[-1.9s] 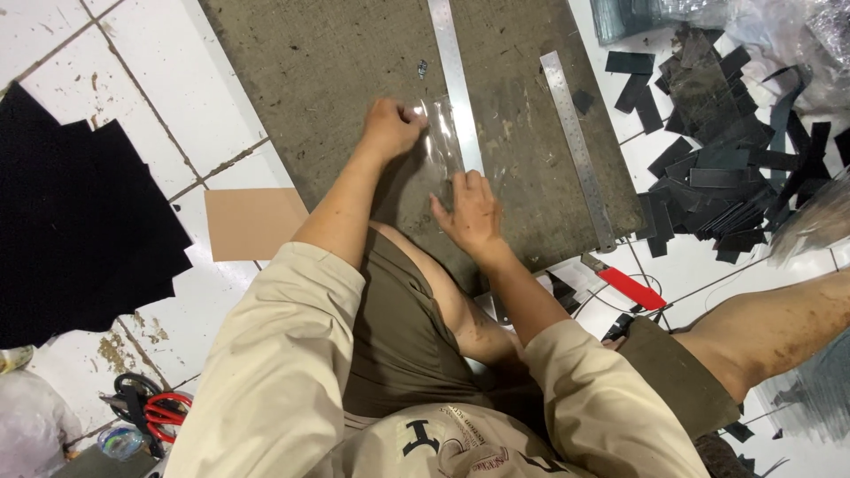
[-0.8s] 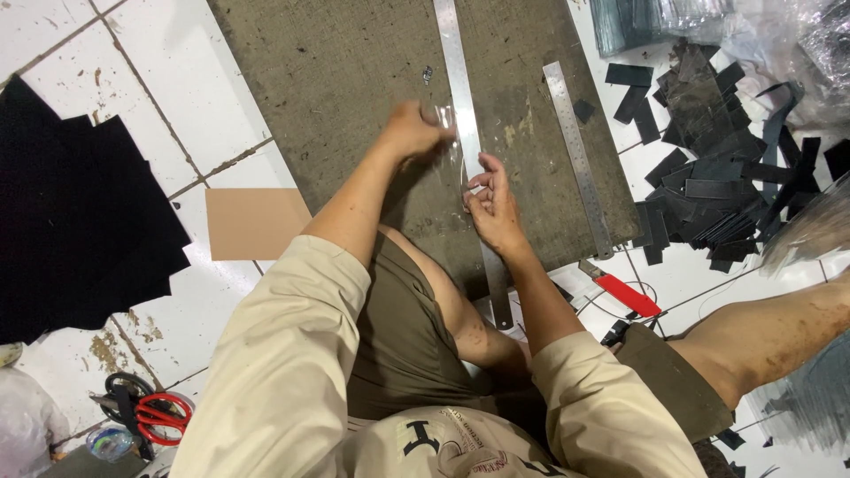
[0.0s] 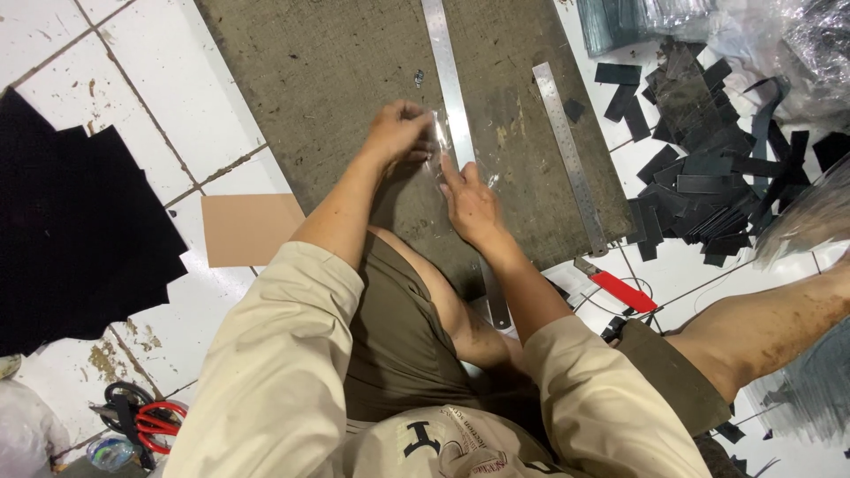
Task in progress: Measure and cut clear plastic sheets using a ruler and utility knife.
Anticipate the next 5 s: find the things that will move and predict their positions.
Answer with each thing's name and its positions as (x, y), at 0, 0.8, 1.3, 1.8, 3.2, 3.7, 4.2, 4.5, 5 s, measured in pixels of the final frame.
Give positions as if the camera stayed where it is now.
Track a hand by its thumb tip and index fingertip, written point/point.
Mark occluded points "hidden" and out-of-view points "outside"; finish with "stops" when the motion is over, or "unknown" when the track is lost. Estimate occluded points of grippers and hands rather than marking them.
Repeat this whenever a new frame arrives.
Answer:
short steel ruler: (568, 157) (568, 157) (566, 148) (598, 201) (588, 193) (572, 204) (535, 208) stops
left hand: (434, 116)/(423, 117) (444, 205)/(445, 115) (452, 209)/(460, 120) (457, 213)/(468, 122) (457, 216)/(463, 117) (461, 219)/(452, 117) (460, 220)/(450, 116) (461, 219)/(448, 116) (456, 210)/(451, 115)
right hand: (447, 187)/(443, 159) (443, 240)/(445, 209) (565, 172)/(588, 155) (577, 196)/(594, 203) (562, 185)/(585, 197) (554, 199)/(574, 208) (509, 205)/(533, 207) stops

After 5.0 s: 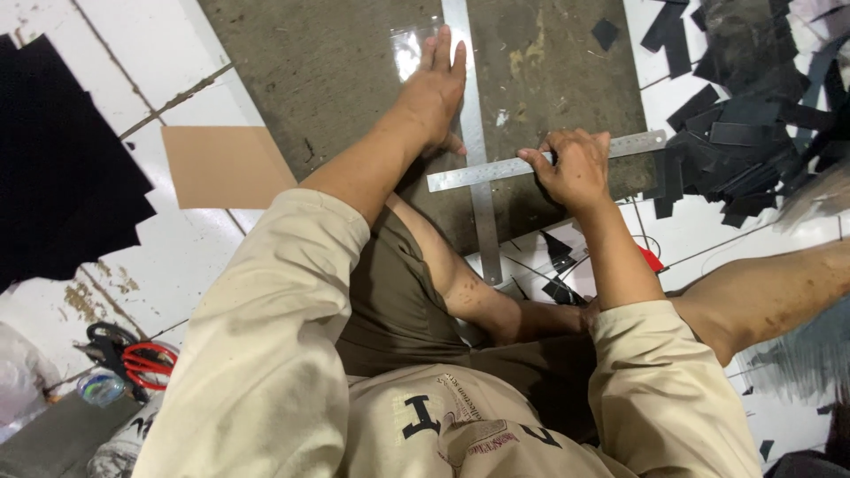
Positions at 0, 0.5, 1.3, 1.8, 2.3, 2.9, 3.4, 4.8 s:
short steel ruler: (547, 161) (548, 162) (628, 38) (604, 34) (609, 30) (610, 33) (610, 33) (608, 151)
clear plastic sheet: (428, 93) (427, 93) (434, 113) (432, 110) (433, 107) (432, 109) (432, 110) (431, 102)
left hand: (460, 159)/(461, 43) (436, 137)/(464, 45) (471, 174)/(464, 56) (466, 170)/(459, 55) (469, 170)/(463, 50) (467, 170)/(461, 49) (465, 173)/(459, 51) (460, 162)/(455, 40)
right hand: (520, 155)/(545, 158) (518, 156)/(546, 161) (601, 25)/(625, 33) (576, 23)/(606, 38) (579, 18)/(605, 26) (578, 20)/(605, 31) (576, 20)/(603, 34) (581, 140)/(603, 153)

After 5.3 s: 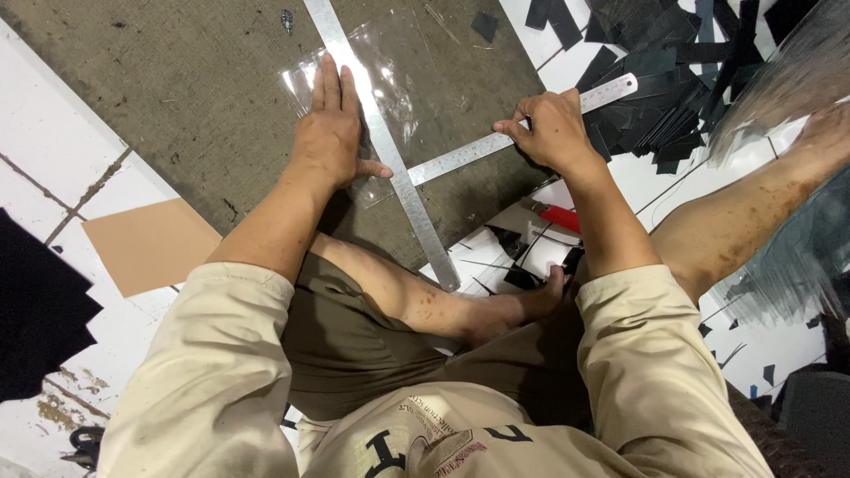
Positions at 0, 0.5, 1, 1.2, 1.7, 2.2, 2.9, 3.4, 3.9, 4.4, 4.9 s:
long steel ruler: (376, 126) (376, 123) (375, 121) (370, 111) (370, 117) (369, 111) (380, 122) (373, 114) (373, 109) (377, 117) (369, 109)
short steel ruler: (522, 131) (520, 112) (503, 70) stops
red utility knife: (559, 216) (559, 216) (554, 209) (558, 213) (421, 129) (370, 71) (425, 200) (394, 114) (364, 65) (425, 198) (386, 95)
left hand: (385, 180)/(343, 65) (386, 177)/(342, 64) (388, 177)/(344, 65) (394, 180)/(346, 74) (396, 189)/(352, 78) (374, 156)/(348, 72) (398, 181)/(352, 73) stops
right hand: (494, 129)/(520, 134) (516, 97)/(522, 111) (543, 211)/(557, 189) (555, 229)/(565, 210) (421, 156)/(416, 107) (396, 106)/(378, 66) (440, 229)/(434, 184) (413, 136)/(402, 94) (390, 94)/(380, 56) (440, 231)/(434, 184) (401, 124)/(389, 81)

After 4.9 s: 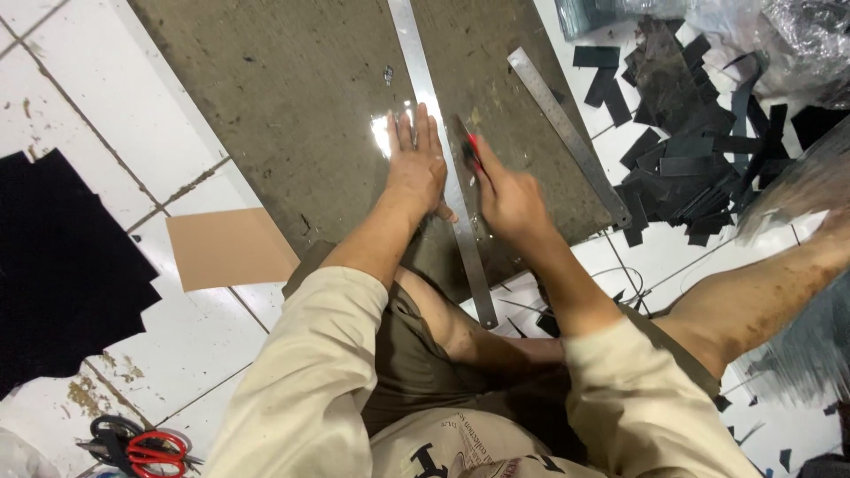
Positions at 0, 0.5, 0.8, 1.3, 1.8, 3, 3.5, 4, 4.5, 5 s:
long steel ruler: (442, 157) (446, 159) (445, 162) (437, 150) (431, 139) (441, 158) (440, 145) (474, 141) (479, 130) (472, 119)
red utility knife: (475, 153) (458, 138) (484, 242) (525, 169) (699, 24) (566, 215) stops
clear plastic sheet: (409, 167) (409, 163) (407, 165) (408, 166) (408, 176) (403, 165) (416, 174) (428, 186) (397, 178) (427, 162)
clear plastic piece: (482, 161) (482, 161) (482, 161) (496, 162) (651, 31) hidden hidden hidden hidden hidden
left hand: (453, 225)/(429, 121) (452, 222)/(428, 118) (453, 222)/(429, 118) (451, 222)/(428, 120) (447, 229)/(427, 123) (382, 156)/(360, 118) (405, 196)/(384, 106) (419, 199)/(475, 174) (377, 173)/(358, 152) (410, 158)/(402, 150)
right hand: (478, 177)/(473, 138) (472, 166)/(465, 127) (503, 281)/(489, 227) (506, 189)/(517, 189) (653, 45)/(666, 44) (451, 295)/(481, 255) (498, 280)/(492, 272) (504, 281)/(519, 256) (504, 274)/(522, 249) (500, 261)/(505, 245)

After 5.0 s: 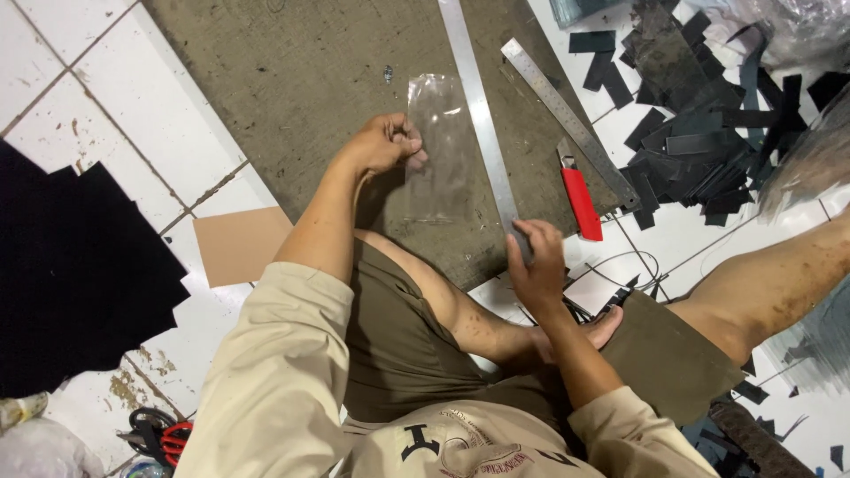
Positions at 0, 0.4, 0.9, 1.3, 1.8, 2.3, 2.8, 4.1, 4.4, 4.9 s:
long steel ruler: (477, 104) (466, 65) (458, 35) (452, 27) (454, 25) (452, 15) (478, 96) (471, 143) (447, 148) (445, 164)
clear plastic sheet: (437, 149) (443, 148) (455, 143) (460, 153) (461, 150) (442, 151) (436, 137) (438, 168) (426, 168) (421, 167)
left hand: (420, 146)/(413, 138) (433, 140)/(429, 137) (441, 140)/(441, 132) (447, 138)/(447, 132) (456, 140)/(454, 131) (444, 90)/(456, 117) (430, 101)/(441, 111) (430, 159)/(430, 119) (425, 163)/(426, 122) (403, 157)/(394, 102)
right hand: (509, 238)/(513, 222) (492, 196)/(493, 175) (489, 178)/(497, 159) (479, 167)/(497, 157) (478, 168)/(476, 158) (474, 167)/(468, 162) (544, 159)/(539, 152) (498, 295)/(508, 247) (487, 302)/(490, 256) (566, 190)/(569, 172)

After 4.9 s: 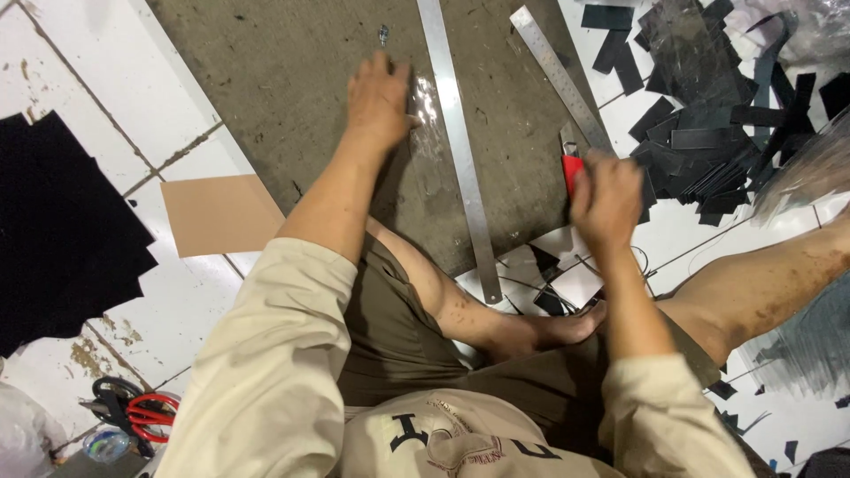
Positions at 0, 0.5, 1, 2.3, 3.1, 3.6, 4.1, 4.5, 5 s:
short steel ruler: (574, 100) (603, 92) (546, 190) (543, 190) (545, 191) (544, 190) (544, 191) (545, 191) (559, 190)
left hand: (412, 124)/(406, 62) (403, 126)/(376, 43) (403, 124)/(376, 42) (474, 166)/(450, 87) (462, 192)/(460, 92) (460, 191)/(462, 92) (475, 193)/(462, 96) (480, 181)/(461, 96) (476, 184)/(459, 98)
right hand: (583, 173)/(587, 154) (639, 125)/(632, 125) (541, 183)/(564, 188) (539, 184)/(559, 188) (538, 184)/(563, 189) (539, 184)/(562, 191) (538, 185)/(562, 192) (540, 184)/(563, 190) (558, 184)/(582, 193)

